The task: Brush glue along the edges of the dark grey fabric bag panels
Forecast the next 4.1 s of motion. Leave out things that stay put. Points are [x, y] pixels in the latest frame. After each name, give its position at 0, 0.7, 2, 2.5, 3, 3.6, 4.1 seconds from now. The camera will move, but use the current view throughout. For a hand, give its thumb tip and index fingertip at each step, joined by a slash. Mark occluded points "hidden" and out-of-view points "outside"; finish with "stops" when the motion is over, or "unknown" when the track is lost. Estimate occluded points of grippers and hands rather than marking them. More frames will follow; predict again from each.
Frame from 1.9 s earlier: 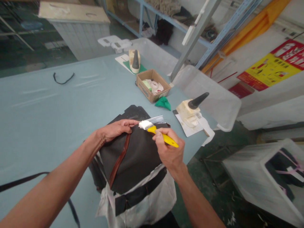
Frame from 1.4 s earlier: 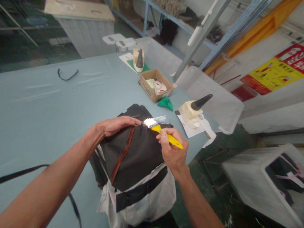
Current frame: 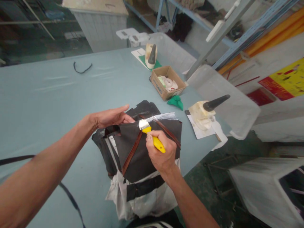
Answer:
yellow-handled glue brush: [152, 135] [136, 140] [128, 139] [177, 130] [199, 128] [208, 136] [192, 137]
dark grey bag with brown trim and light lining: [145, 161] [143, 163] [141, 165] [144, 164] [149, 164] [153, 167] [154, 164]
left hand: [134, 107]/[138, 129] [129, 104]/[135, 124] [121, 99]/[137, 117] [124, 101]/[138, 117] [115, 104]/[132, 115] [118, 112]/[123, 117] [158, 159]/[153, 149]
right hand: [152, 133]/[150, 135] [136, 140]/[134, 143] [128, 141]/[126, 143] [177, 130]/[175, 130] [201, 127]/[197, 127] [209, 137]/[206, 134] [192, 140]/[188, 136]

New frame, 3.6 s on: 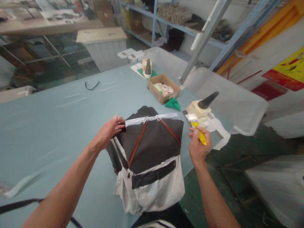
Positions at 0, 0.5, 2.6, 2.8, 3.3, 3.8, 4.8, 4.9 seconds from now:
yellow-handled glue brush: [197, 129] [186, 133] [199, 166] [193, 160] [199, 164] [200, 153] [204, 128] [203, 122]
dark grey bag with brown trim and light lining: [151, 160] [153, 159] [151, 176] [150, 177] [164, 178] [174, 164] [146, 156] [144, 155]
left hand: [119, 115]/[124, 120] [151, 149]/[149, 143] unknown
right hand: [197, 129]/[196, 128] [186, 135]/[184, 132] [189, 162]/[191, 164] [184, 158]/[186, 161] [192, 164]/[193, 167] unknown

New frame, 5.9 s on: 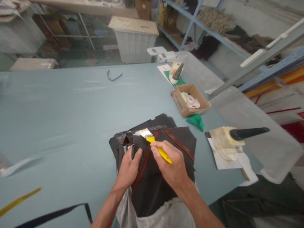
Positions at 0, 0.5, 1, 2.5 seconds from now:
yellow-handled glue brush: [155, 144] [160, 142] [171, 143] [176, 140]
dark grey bag with brown trim and light lining: [157, 184] [154, 184] [160, 180] [156, 175]
left hand: [142, 147]/[144, 144] [142, 149]/[144, 145] [142, 148]/[143, 145] [137, 150]/[135, 146]
right hand: [153, 148]/[149, 149] [154, 144]/[150, 146] [169, 145]/[165, 147] [179, 140]/[175, 142]

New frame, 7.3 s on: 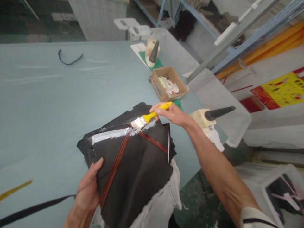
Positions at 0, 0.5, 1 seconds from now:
yellow-handled glue brush: [151, 116] [152, 124] [149, 130]
right hand: [154, 110]/[150, 113] [154, 121]/[150, 124] [151, 130]/[146, 131]

